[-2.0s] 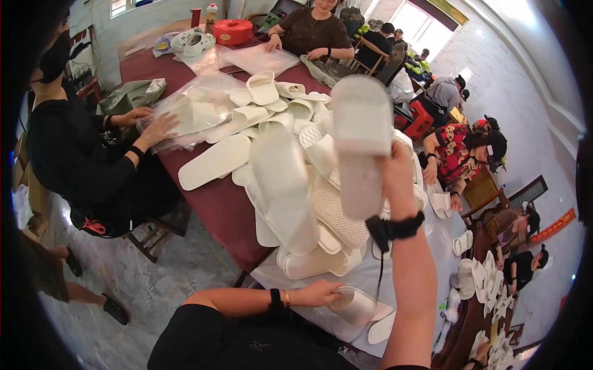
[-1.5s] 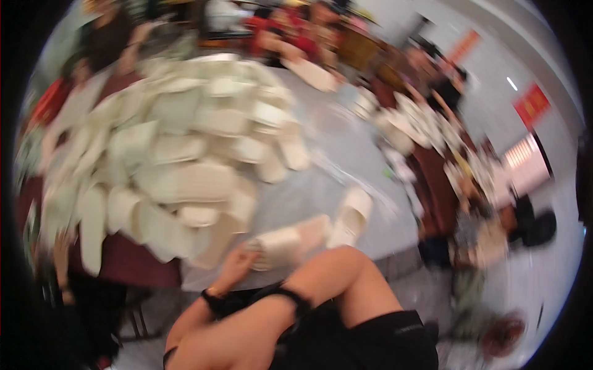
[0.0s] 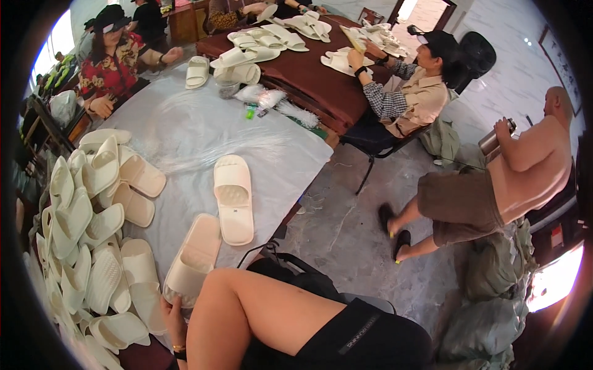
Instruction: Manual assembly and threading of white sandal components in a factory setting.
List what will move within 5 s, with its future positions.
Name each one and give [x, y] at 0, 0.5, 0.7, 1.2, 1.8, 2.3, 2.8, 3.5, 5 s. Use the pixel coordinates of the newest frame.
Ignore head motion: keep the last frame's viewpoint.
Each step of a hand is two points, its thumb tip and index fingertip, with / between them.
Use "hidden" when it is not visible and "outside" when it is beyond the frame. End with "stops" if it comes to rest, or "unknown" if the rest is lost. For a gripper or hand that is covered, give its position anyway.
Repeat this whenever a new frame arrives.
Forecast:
white slide sandal: [192, 259] [185, 274] [187, 254] [193, 256] [187, 263] stops
white slide sandal: [233, 199] [237, 198] [236, 198] [217, 232] [210, 230] stops
thin clear plastic tie: hidden hidden hidden hidden [275, 152] [243, 204] [225, 202] [211, 254] [190, 238]
left hand: [176, 297]/[172, 288] [143, 281]/[140, 273] [153, 232]/[140, 221] [189, 268]/[172, 247] [195, 270]/[186, 256] [241, 212]/[243, 216] [240, 231]/[244, 241] [220, 288]/[215, 291] [174, 224]/[173, 234]
right hand: [176, 362]/[167, 358] [243, 200]/[245, 176] [248, 190]/[253, 170] [233, 220]/[222, 205] [270, 166]/[274, 165] [239, 193]/[240, 196] [209, 169]/[207, 174] [212, 224]/[206, 225] [202, 254]/[205, 254]

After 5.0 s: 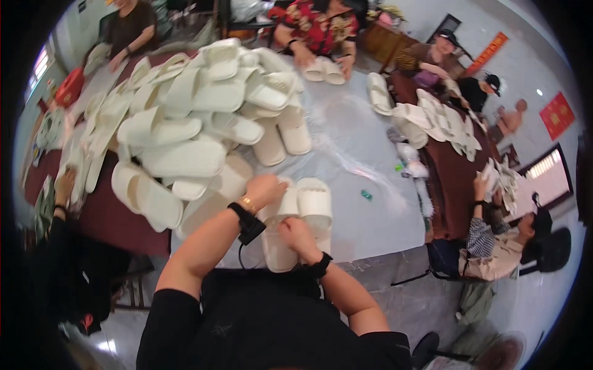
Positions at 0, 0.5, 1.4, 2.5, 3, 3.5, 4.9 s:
thin clear plastic tie: [284, 205] [278, 205] [297, 217] [303, 202] [302, 202] [304, 211] [304, 201]
left hand: [283, 185]/[271, 189] [283, 187]/[279, 190] [295, 179]/[292, 180] [301, 182]/[300, 187] [298, 182]/[299, 187] [297, 182]/[298, 186] [302, 188]/[303, 192]
right hand: [281, 225]/[281, 226] [275, 222]/[274, 222] [302, 255]/[303, 254] [308, 228]/[308, 226] [306, 225]/[306, 218] [315, 254]/[315, 250] [303, 228]/[300, 221]

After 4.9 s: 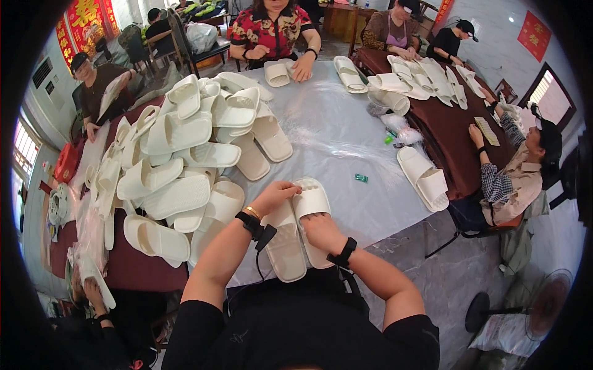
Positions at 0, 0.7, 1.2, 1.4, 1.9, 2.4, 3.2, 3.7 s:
thin clear plastic tie: [302, 202] [299, 199] [298, 190] [292, 193] stops
left hand: [297, 190]/[300, 193] [294, 190]/[297, 188] [297, 207]/[300, 204] [296, 210]/[298, 209] [286, 199]/[288, 199] stops
right hand: [308, 228]/[304, 221] [310, 228]/[305, 222] [299, 184]/[296, 178] [290, 188]/[286, 185] [296, 188]/[293, 188] stops

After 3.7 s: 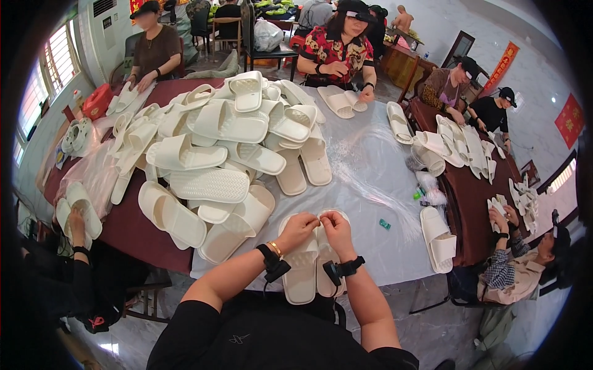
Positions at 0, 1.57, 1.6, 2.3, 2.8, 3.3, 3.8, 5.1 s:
white slide sandal: [299, 263] [299, 263] [299, 263] [299, 263] [287, 230] [201, 162] hidden hidden
white slide sandal: [331, 253] [331, 253] [331, 253] [331, 253] [317, 252] [242, 160] hidden hidden
white slide sandal: [437, 238] [437, 238] [437, 238] [437, 238] [437, 238] [437, 238] [437, 238] [322, 246]
white slide sandal: [440, 243] [440, 243] [440, 243] [440, 243] [440, 243] [440, 243] [440, 243] [347, 244]
thin clear plastic tie: [319, 217] [317, 220] [317, 220] [313, 261] [309, 234] [219, 153] hidden hidden
left hand: [316, 223]/[317, 223] [317, 226]/[316, 222] [317, 226]/[315, 223] [308, 269]/[302, 258] [310, 242]/[303, 242] [219, 156]/[214, 158] [171, 140]/[166, 123] [306, 249]/[307, 244]
right hand: [323, 218]/[321, 218] [319, 222]/[320, 223] [319, 223]/[320, 223] [357, 229]/[359, 224] [356, 242]/[349, 248] [366, 244]/[360, 247] [388, 246]/[383, 248] [360, 261]/[361, 253]

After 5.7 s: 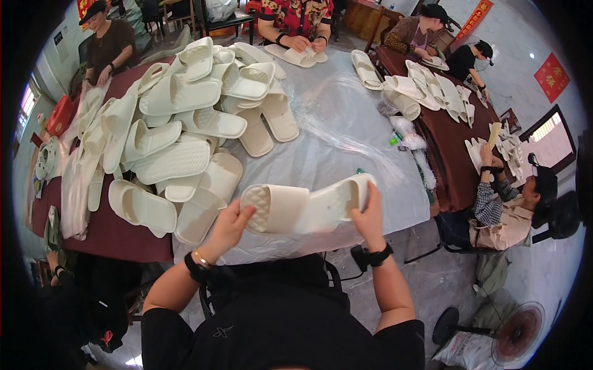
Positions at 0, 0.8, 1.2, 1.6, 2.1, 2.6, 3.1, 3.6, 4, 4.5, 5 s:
white slide sandal: [338, 202] [321, 212] stops
thin clear plastic tie: hidden hidden hidden hidden [389, 191] [347, 203] [342, 197] [346, 183] [349, 189] [319, 198] [287, 229]
left hand: [255, 208]/[257, 204] [276, 219]/[273, 186] [272, 221]/[273, 189] [280, 212]/[282, 190] [298, 219]/[304, 202] [328, 216]/[333, 205] [335, 204]/[337, 201] [334, 204]/[335, 201] [335, 240]/[339, 237] [296, 242]/[297, 236] [268, 210]/[268, 203]
right hand: [353, 206]/[368, 184] [333, 204]/[337, 185] [363, 198]/[366, 190] [379, 197]/[383, 198] [384, 195]/[386, 197] [351, 202]/[351, 208] [342, 202]/[340, 205] [352, 163]/[348, 161] [357, 154]/[355, 151] [346, 160]/[340, 157] [306, 255]/[307, 262]

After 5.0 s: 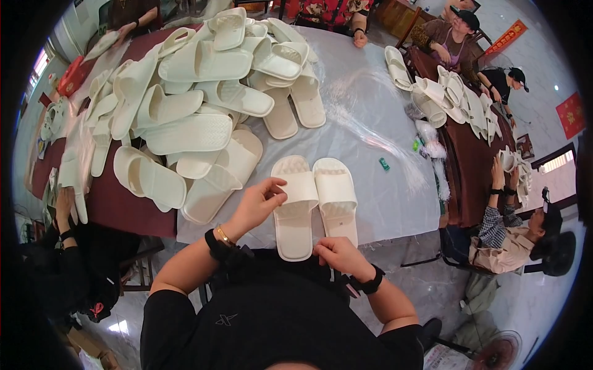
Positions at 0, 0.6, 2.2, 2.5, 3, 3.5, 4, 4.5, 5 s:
thin clear plastic tie: [301, 220] [296, 195] [315, 199] [322, 188] [330, 184] [339, 177] [325, 168] [325, 170] [321, 171]
left hand: [285, 198]/[286, 190] [286, 170]/[281, 167] [315, 162]/[314, 162] [319, 164]/[317, 162] [333, 169]/[330, 170] [331, 170]/[330, 168] [322, 180]/[323, 176] [321, 177]/[321, 174] [317, 176]/[315, 172]
right hand: [317, 249]/[316, 256] [305, 218]/[306, 224] [318, 245]/[319, 244] [330, 224]/[328, 219] [333, 217]/[327, 209] [348, 196]/[348, 188] [333, 169]/[328, 162] [333, 170]/[331, 169] [326, 173]/[325, 173]

